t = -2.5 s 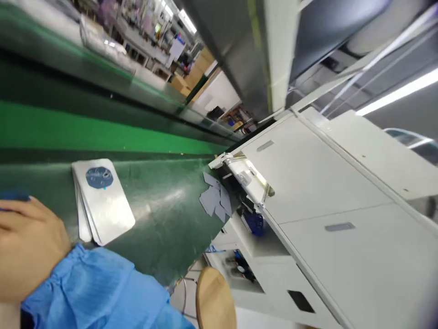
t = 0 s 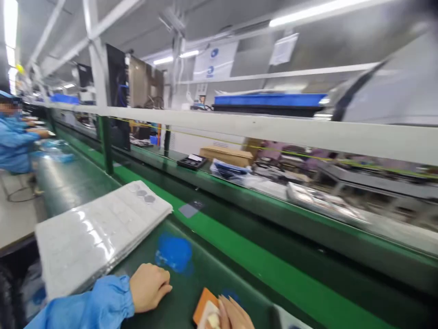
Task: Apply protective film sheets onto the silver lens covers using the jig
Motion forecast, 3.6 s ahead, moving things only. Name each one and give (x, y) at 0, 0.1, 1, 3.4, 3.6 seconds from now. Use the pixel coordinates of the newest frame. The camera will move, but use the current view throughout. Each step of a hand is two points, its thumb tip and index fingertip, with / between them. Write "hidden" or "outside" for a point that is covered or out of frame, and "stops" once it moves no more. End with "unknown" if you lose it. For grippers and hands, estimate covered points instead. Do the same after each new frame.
phone back cover with round camera area: (293, 322) (293, 322) (293, 322) hidden (218, 294)
left hand: (167, 286)/(161, 291) (146, 263)/(143, 266) (155, 194)/(153, 191) unknown

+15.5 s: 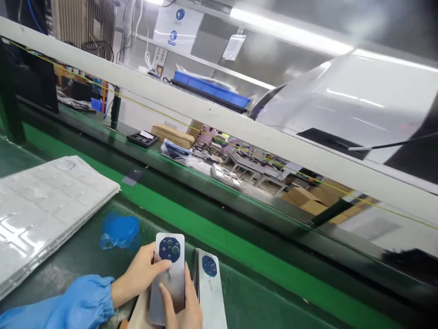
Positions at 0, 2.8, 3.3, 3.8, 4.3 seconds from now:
phone back cover with round camera area: (169, 277) (165, 275) (173, 291) (182, 310) (158, 320)
left hand: (177, 263)/(175, 254) (160, 251)/(159, 261) unknown

